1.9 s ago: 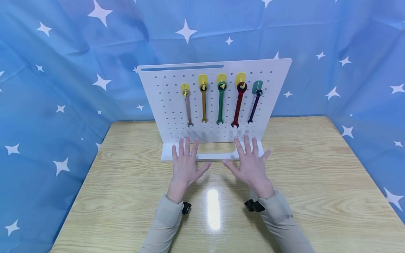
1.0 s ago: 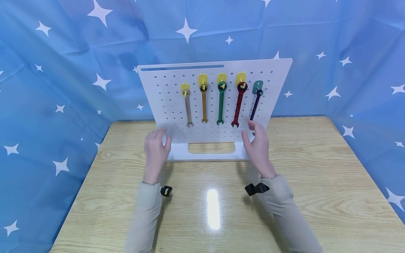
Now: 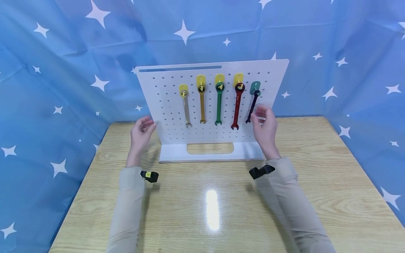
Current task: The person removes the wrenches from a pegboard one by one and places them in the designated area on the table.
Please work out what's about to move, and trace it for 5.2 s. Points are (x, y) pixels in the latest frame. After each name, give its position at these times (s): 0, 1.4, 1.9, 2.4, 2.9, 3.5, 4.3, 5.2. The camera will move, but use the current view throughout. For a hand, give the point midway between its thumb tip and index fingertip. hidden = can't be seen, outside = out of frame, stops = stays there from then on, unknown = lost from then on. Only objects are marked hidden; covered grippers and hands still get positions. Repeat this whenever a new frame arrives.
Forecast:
purple wrench: (252, 107) (252, 108) (252, 110) (254, 114) (257, 116) (263, 124) (272, 149) (279, 175)
right hand: (260, 109) (257, 106) (256, 109) (257, 113) (259, 113) (266, 120) (275, 146) (281, 173)

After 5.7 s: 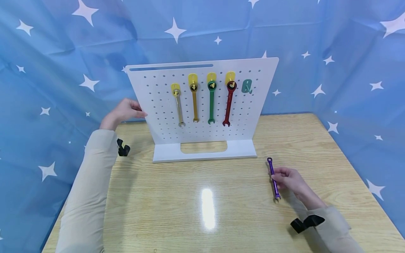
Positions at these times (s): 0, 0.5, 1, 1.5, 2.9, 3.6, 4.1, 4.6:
right hand: (276, 176) (276, 178) (276, 179) (279, 181) (254, 141) (236, 117) (232, 112) (230, 110)

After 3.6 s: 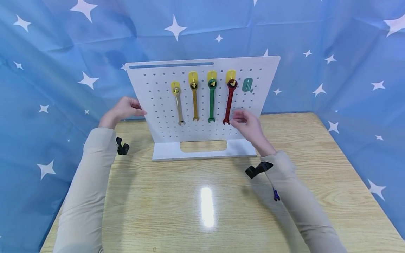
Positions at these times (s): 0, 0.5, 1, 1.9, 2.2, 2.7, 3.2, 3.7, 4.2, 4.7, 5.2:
red wrench: (229, 103) (229, 103) (229, 104) (230, 108) (231, 110) (232, 114) (234, 112) (236, 112) (242, 122) (249, 137) (257, 146)
right hand: (236, 116) (233, 111) (230, 109) (232, 113) (232, 115) (233, 118) (233, 116) (236, 117) (243, 128) (249, 140) (258, 148)

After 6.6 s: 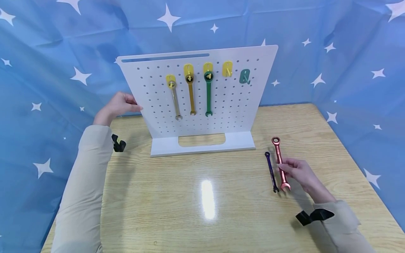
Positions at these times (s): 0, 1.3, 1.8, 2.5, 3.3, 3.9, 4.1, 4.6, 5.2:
right hand: (282, 166) (288, 171) (290, 172) (285, 152) (262, 127) (235, 108) (227, 103) (217, 96) (213, 96)

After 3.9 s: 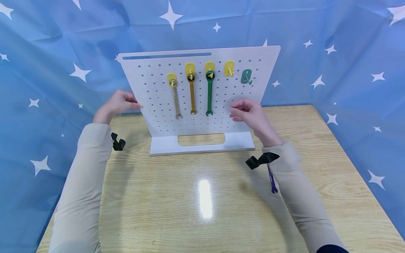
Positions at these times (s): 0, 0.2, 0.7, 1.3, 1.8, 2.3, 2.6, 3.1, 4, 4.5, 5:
green wrench: (209, 93) (209, 93) (209, 93) (209, 94) (211, 98) (213, 104) (212, 104) (215, 101) (228, 120) (236, 130) (248, 139)
right hand: (236, 108) (228, 103) (218, 96) (214, 96) (215, 100) (218, 104) (217, 104) (219, 101) (231, 119) (240, 129) (252, 138)

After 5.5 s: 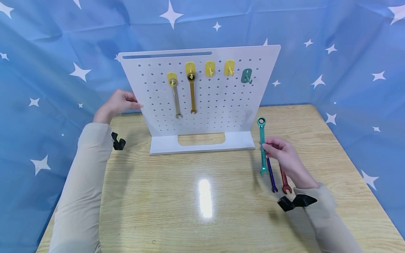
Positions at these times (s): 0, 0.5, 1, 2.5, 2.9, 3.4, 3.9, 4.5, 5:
green wrench: (263, 146) (283, 150) (297, 158) (298, 169) (297, 170) stops
right hand: (267, 144) (287, 149) (303, 155) (303, 165) (302, 166) (301, 166) (301, 168) (301, 155) (286, 138)

